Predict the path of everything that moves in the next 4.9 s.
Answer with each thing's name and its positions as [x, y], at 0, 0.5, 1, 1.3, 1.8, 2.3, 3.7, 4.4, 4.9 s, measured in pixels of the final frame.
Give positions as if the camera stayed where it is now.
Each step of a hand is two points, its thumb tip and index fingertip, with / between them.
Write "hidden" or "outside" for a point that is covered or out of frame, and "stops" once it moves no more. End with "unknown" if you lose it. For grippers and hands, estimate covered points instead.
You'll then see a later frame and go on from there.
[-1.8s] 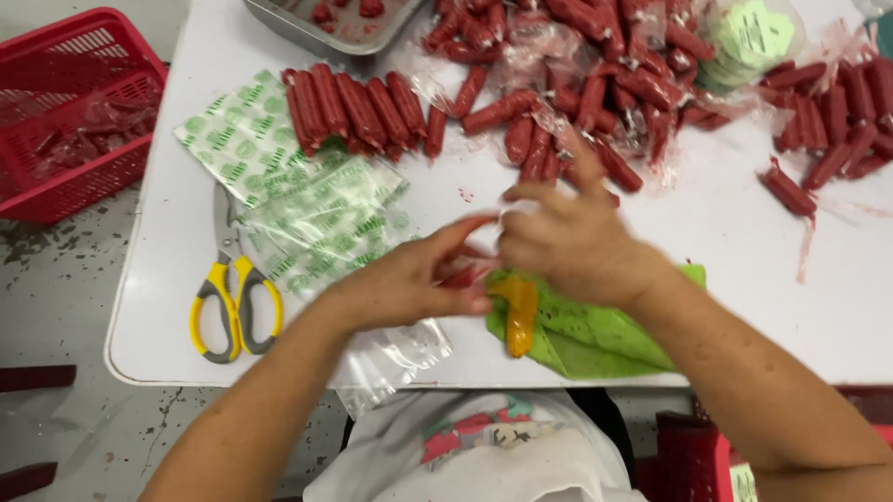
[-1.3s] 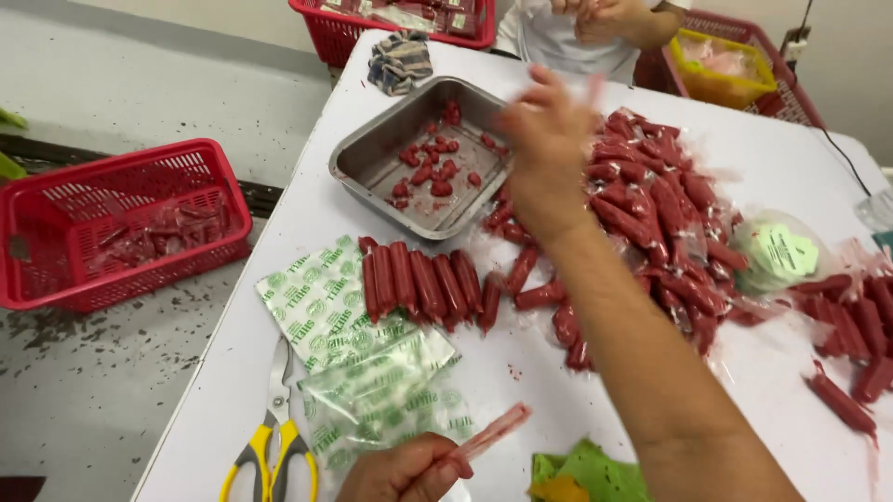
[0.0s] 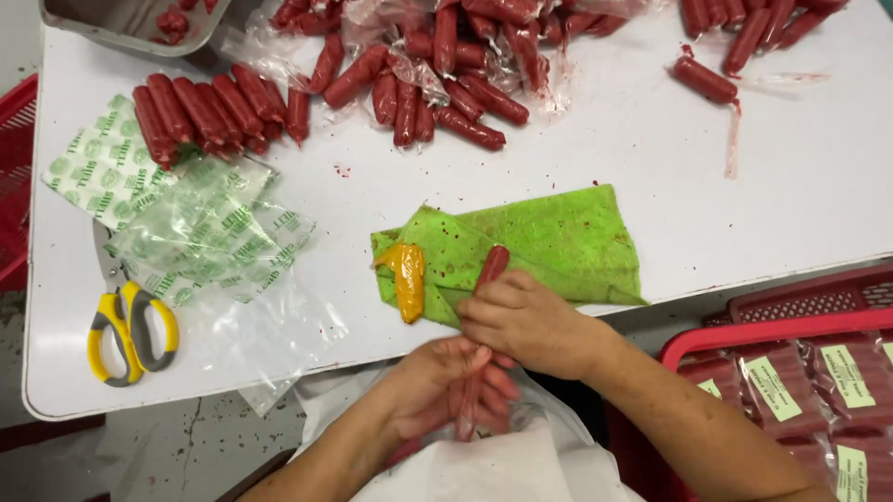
red sausage in clear casing: [490, 276] [496, 298] [518, 264] [517, 254] [546, 248] [700, 45] hidden [698, 50] [698, 50]
red sausage in clear casing: [356, 75] [356, 75] [356, 75] [356, 75] [356, 75] [356, 74] [486, 306] [453, 269] [496, 219]
left hand: [482, 342]/[506, 358] [512, 278]/[520, 279] [527, 259]/[514, 247] [539, 265]/[513, 246] [553, 227]/[563, 224] [385, 90]/[352, 68] [458, 372]/[457, 400] [501, 266]/[504, 286] [513, 257]/[516, 274]
right hand: [485, 333]/[476, 321] [544, 273]/[546, 265] [529, 268]/[526, 271] [526, 256]/[514, 244] [541, 240]/[538, 247] [648, 66]/outside [479, 370]/[466, 365] [507, 253]/[506, 257] [527, 251]/[528, 269]

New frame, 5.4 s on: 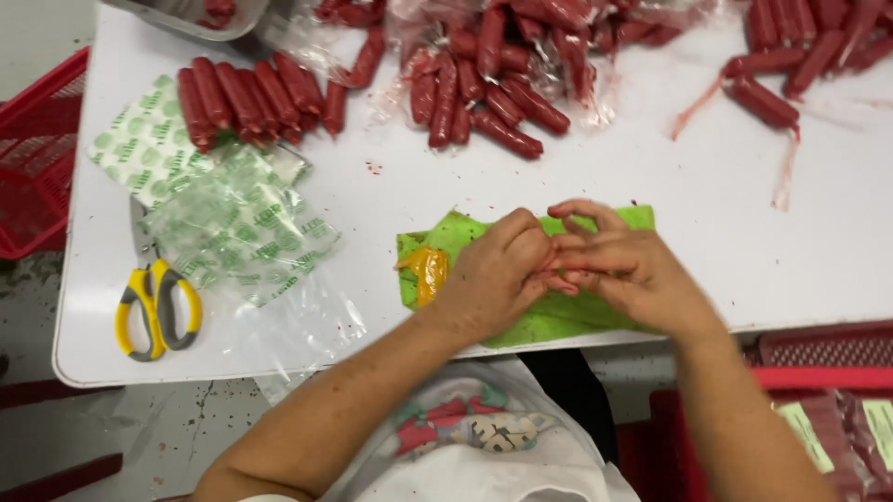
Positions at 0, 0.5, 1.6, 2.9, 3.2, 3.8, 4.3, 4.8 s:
red sausage in clear casing: [553, 262] [561, 251] [710, 85] stops
red sausage in clear casing: [366, 59] [366, 59] [532, 222] [487, 225] [529, 265] [534, 238] [524, 252] [566, 232]
left hand: [574, 290]/[538, 263] [566, 236]/[579, 233] [486, 147]/[480, 149] [534, 276]/[542, 278] [521, 252]/[520, 244] [540, 232]/[536, 229] [543, 249]/[558, 225] [521, 156]/[533, 158]
right hand: [570, 270]/[543, 263] [542, 231]/[539, 239] [562, 213]/[574, 244] [546, 247]/[546, 249] [541, 266]/[539, 276] [528, 242]/[554, 225] [519, 249]/[512, 258] [581, 179]/[580, 177]

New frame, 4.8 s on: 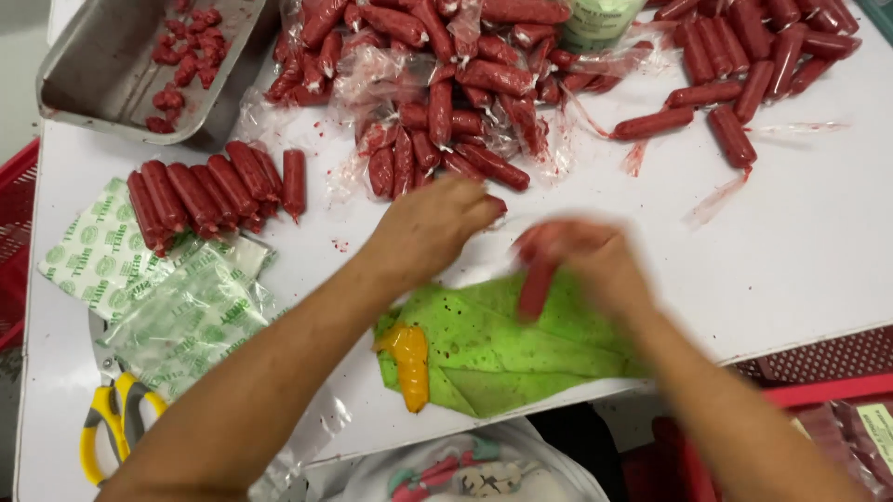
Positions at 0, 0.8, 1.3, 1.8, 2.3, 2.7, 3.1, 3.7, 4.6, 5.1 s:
red sausage in clear casing: [477, 192] [467, 329] [516, 393] [499, 420] [484, 328] [503, 343] [523, 315] [504, 333] hidden hidden
red sausage in clear casing: hidden hidden hidden hidden hidden hidden hidden hidden [366, 128] [475, 312]
left hand: [477, 223]/[489, 223] [486, 322]/[490, 273] [490, 427]/[505, 429] outside [512, 377]/[523, 388] [538, 400]/[504, 355] [539, 324]/[533, 296] [507, 341]/[520, 340] [359, 154]/[369, 161] [424, 234]/[436, 186]
right hand: [539, 241]/[538, 237] [474, 325]/[456, 316] [533, 391]/[524, 407] outside [513, 354]/[513, 354] [517, 367]/[503, 371] [518, 305]/[545, 287] [482, 337]/[494, 317] [589, 150]/[654, 39] [507, 176]/[483, 214]

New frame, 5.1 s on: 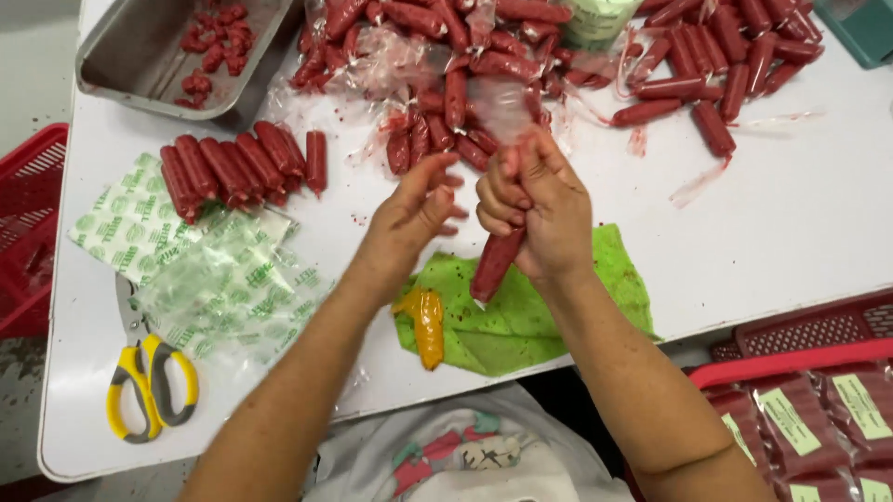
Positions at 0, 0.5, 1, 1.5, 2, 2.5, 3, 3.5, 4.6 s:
red sausage in clear casing: [497, 259] [496, 326] [512, 381] [492, 308] [526, 314] [540, 295] [685, 127] hidden hidden
red sausage in clear casing: [504, 155] [504, 155] [504, 155] [504, 155] [504, 155] [504, 155] [504, 155] [520, 173] [534, 310]
left hand: [457, 182]/[462, 149] [487, 346]/[493, 336] [495, 439]/[493, 458] [532, 332]/[533, 350] [563, 364]/[531, 299] [565, 271]/[571, 266] [546, 139]/[577, 98] [537, 209]/[537, 201] [532, 235]/[551, 247]
right hand: [528, 136]/[505, 171] [506, 323]/[491, 325] [533, 431]/[522, 439] [536, 307]/[542, 299] [539, 321]/[527, 328] [538, 286]/[559, 275] [680, 91]/[690, 77] [572, 258]/[526, 263] [525, 277]/[514, 297]

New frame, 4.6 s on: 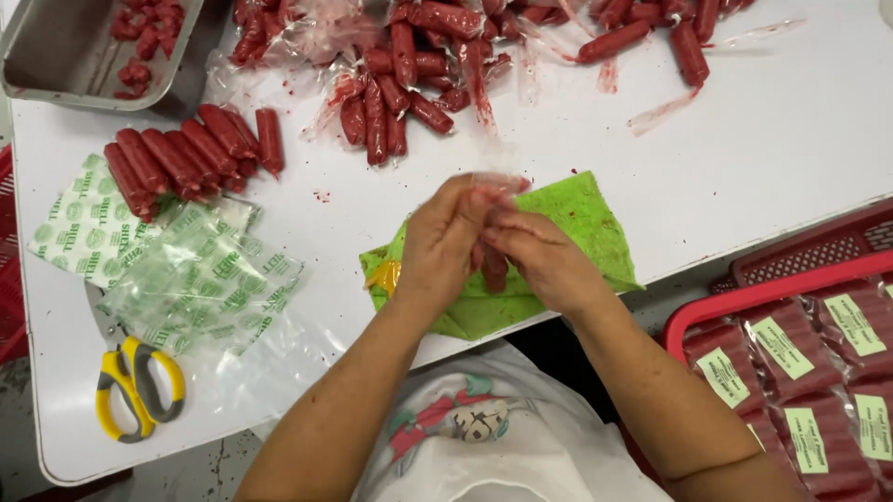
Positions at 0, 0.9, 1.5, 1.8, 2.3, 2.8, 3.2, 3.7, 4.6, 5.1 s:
red sausage in clear casing: [493, 262] [513, 412] [496, 284] [494, 258] [513, 269] [630, 62] hidden hidden hidden hidden
red sausage in clear casing: hidden hidden hidden hidden hidden hidden [406, 38] [505, 195] [516, 272] [489, 374]
left hand: [475, 184]/[501, 196] [467, 392]/[470, 397] [480, 275]/[482, 252] [520, 283]/[481, 261] [518, 254]/[526, 255] [400, 27]/[396, 24] [375, 34]/[379, 20] [493, 151]/[469, 134] [386, 344]/[434, 290] [482, 338]/[495, 330]
right hand: [484, 231]/[476, 253] [523, 407]/[521, 419] [509, 281]/[500, 288] [506, 267]/[489, 259] [504, 262]/[496, 250] [634, 18]/outside [421, 40]/[417, 12] [493, 174]/[486, 144] [499, 296]/[498, 302] [537, 360]/[537, 361]

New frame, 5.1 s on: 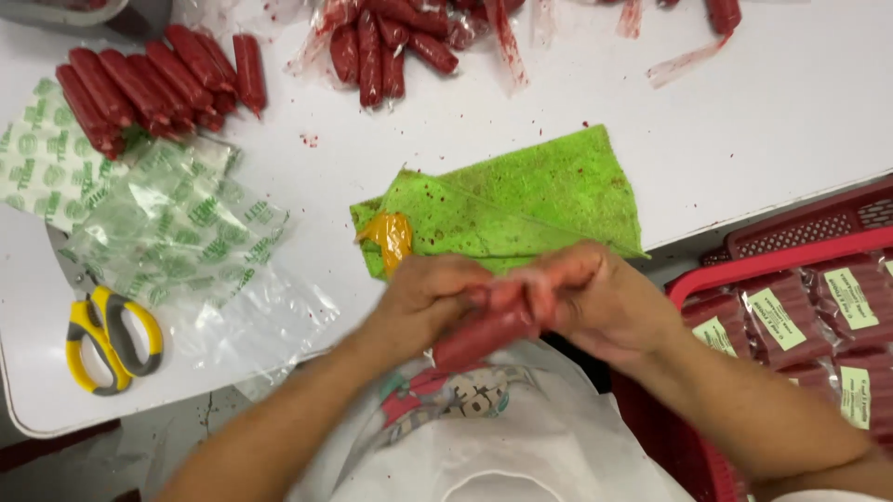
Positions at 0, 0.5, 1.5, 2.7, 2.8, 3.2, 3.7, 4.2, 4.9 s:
red sausage in clear casing: [483, 335] [502, 249] [527, 242] hidden hidden hidden hidden hidden hidden
red sausage in clear casing: hidden hidden hidden [497, 180] [474, 186] [502, 253] [497, 339] [462, 185] [511, 212]
left hand: [477, 298]/[490, 290] [498, 243]/[488, 236] [505, 229]/[516, 233] [493, 198]/[466, 112] [506, 171]/[501, 95] [458, 277]/[465, 293] [455, 366]/[467, 375] [497, 224]/[504, 243] [533, 238]/[499, 214]
right hand: [536, 320]/[535, 322] [513, 256]/[507, 264] [510, 228]/[496, 232] [504, 161]/[474, 183] [484, 186]/[454, 192] [514, 242]/[506, 254] [521, 373]/[512, 382] [501, 199]/[505, 200] [522, 216]/[507, 200]

